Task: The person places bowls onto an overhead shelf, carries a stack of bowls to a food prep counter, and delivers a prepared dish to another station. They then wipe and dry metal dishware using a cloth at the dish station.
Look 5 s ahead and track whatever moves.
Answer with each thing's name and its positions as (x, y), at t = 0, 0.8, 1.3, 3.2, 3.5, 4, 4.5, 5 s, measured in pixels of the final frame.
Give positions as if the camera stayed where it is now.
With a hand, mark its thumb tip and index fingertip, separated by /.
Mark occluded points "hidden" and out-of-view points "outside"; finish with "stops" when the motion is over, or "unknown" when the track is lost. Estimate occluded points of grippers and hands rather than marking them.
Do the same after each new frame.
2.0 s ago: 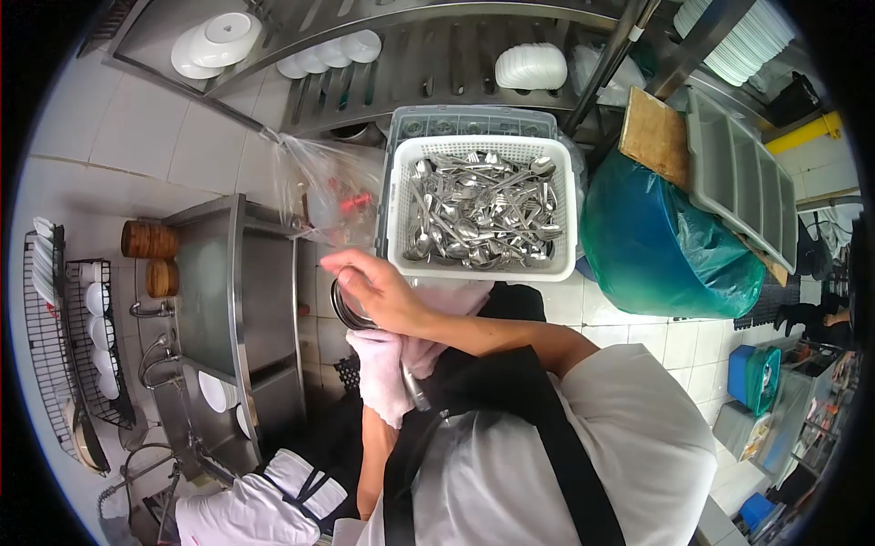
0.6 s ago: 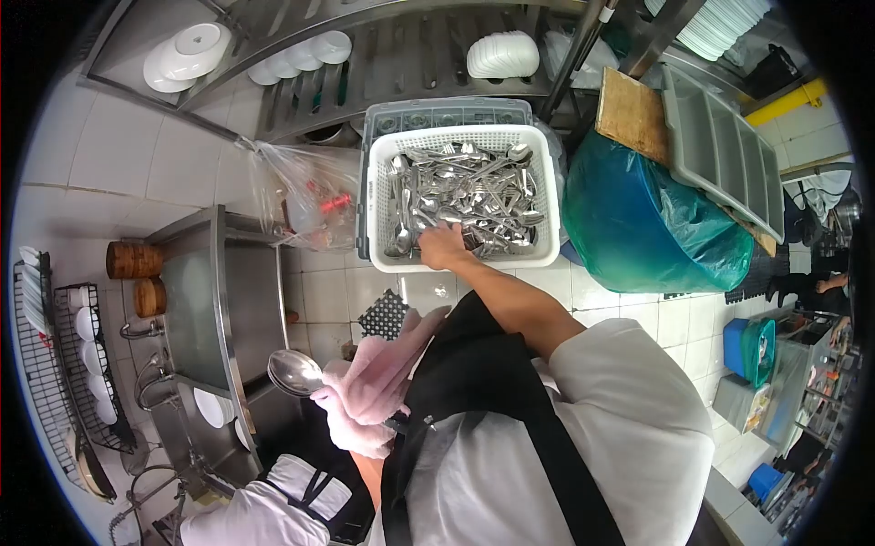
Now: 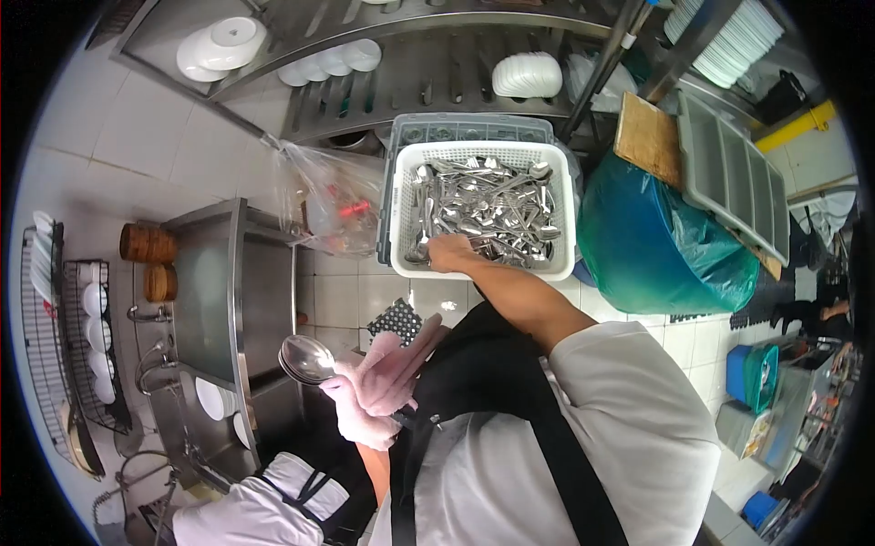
pink cloth: (379, 384) (354, 372) (364, 366) (370, 345) (382, 342) (391, 356) (395, 362) (371, 390)
bunch of steel serving spoons: (312, 362) (296, 349) (306, 345) (323, 310) (344, 297) (344, 298) (346, 306) (297, 366)
steel serving spoon: hidden (440, 266) (327, 321) hidden hidden hidden hidden hidden
steel serving spoon: hidden hidden hidden (484, 228) (380, 283) hidden hidden hidden
left hand: (354, 344)/(399, 333) (334, 345)/(384, 320) (328, 341)/(355, 316) (385, 325)/(391, 308) (384, 303)/(388, 298) (405, 347)/(383, 327) (377, 336)/(389, 323) (321, 381)/(344, 360)
right hand: (436, 260)/(438, 255) (436, 262)/(451, 262) (320, 315)/(333, 323) (487, 201)/(483, 206) (385, 254)/(381, 258) (343, 293)/(328, 259) (360, 306)/(332, 274) (435, 241)/(432, 241)

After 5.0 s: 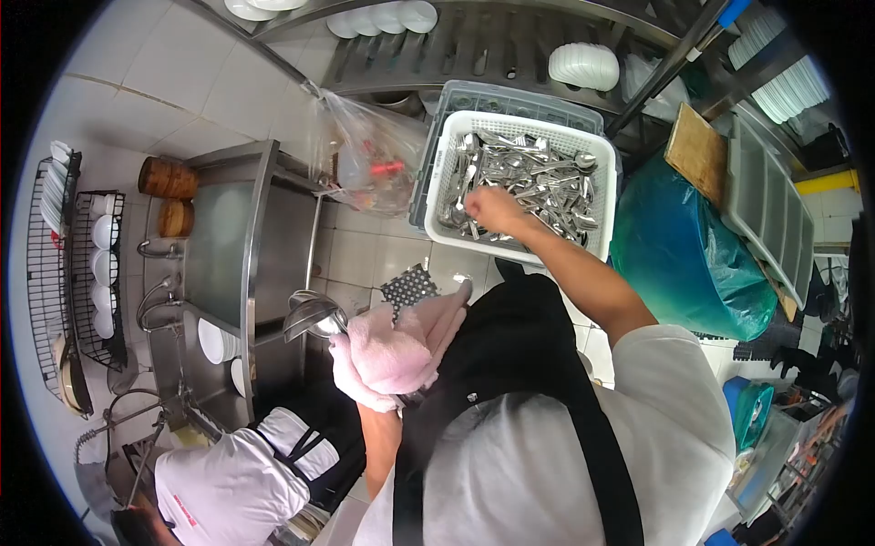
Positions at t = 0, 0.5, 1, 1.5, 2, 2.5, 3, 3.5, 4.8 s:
pink cloth: (392, 354) (389, 359) (372, 327) (405, 323) (425, 330) (417, 333) (406, 343) (380, 361) (414, 309)
bunch of steel serving spoons: (317, 318) (317, 330) (316, 307) (322, 283) (378, 270) (342, 295) (334, 314) (315, 346) (357, 249)
steel serving spoon: hidden (435, 222) (400, 288) (357, 286) hidden hidden hidden hidden hidden
steel serving spoon: hidden hidden hidden hidden hidden hidden hidden (577, 244) (384, 250)
left hand: (341, 337)/(369, 318) (364, 353)/(358, 345) (370, 277)/(384, 259) (355, 294)/(372, 274) (397, 317)/(401, 295) (370, 316)/(379, 302) (375, 339)/(372, 322) (339, 358)/(356, 334) (389, 275)/(414, 265)
right hand: (475, 211)/(472, 210) (438, 226)/(443, 227) (408, 272)/(405, 277) (394, 290)/(382, 237) (397, 266)/(378, 239) (587, 245)/(586, 238) (587, 241)/(586, 234) (595, 252)/(591, 249) (429, 237)/(419, 189)

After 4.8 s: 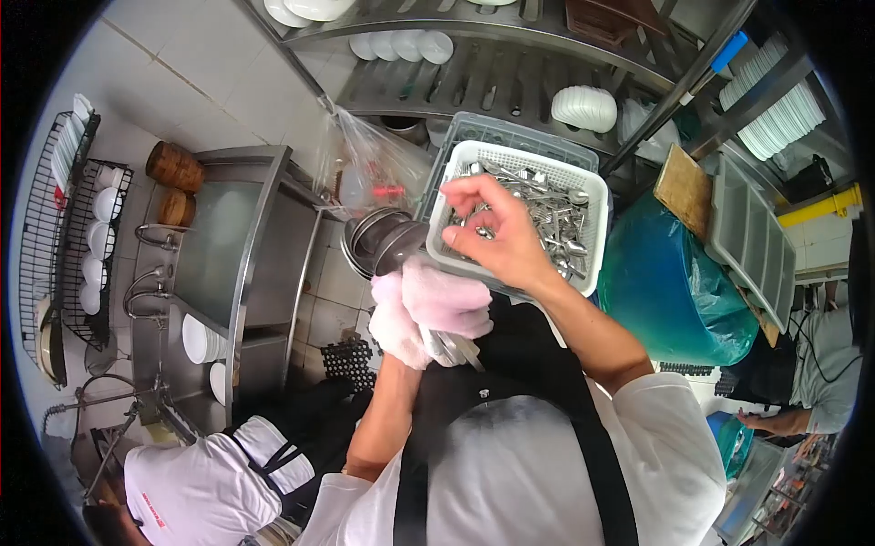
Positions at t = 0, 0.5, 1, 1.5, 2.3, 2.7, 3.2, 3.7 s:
pink cloth: (424, 307) (448, 318) (415, 326) (441, 331) (409, 334) (410, 350) (409, 355) (429, 316)
bunch of steel serving spoons: (376, 244) (411, 242) (364, 269) (415, 241) (335, 314) (336, 350) (336, 347) (376, 264)
steel serving spoon: hidden (592, 263) (569, 273) (441, 294) hidden hidden hidden hidden
steel serving spoon: hidden hidden hidden hidden hidden hidden (471, 157) (435, 227)
left hand: (405, 272)/(427, 266) (463, 314)/(444, 287) (381, 307)/(398, 295) (447, 307)/(444, 295) (405, 341)/(400, 331) (405, 357)/(402, 353) (380, 349)/(385, 342) (403, 299)/(425, 284)
right hand: (450, 235)/(445, 192) (445, 243)/(438, 200) (564, 282)/(565, 275) (462, 294)/(444, 292) (476, 167)/(473, 161) (466, 167)/(466, 168) (475, 140)/(471, 137) (452, 170)/(431, 158)

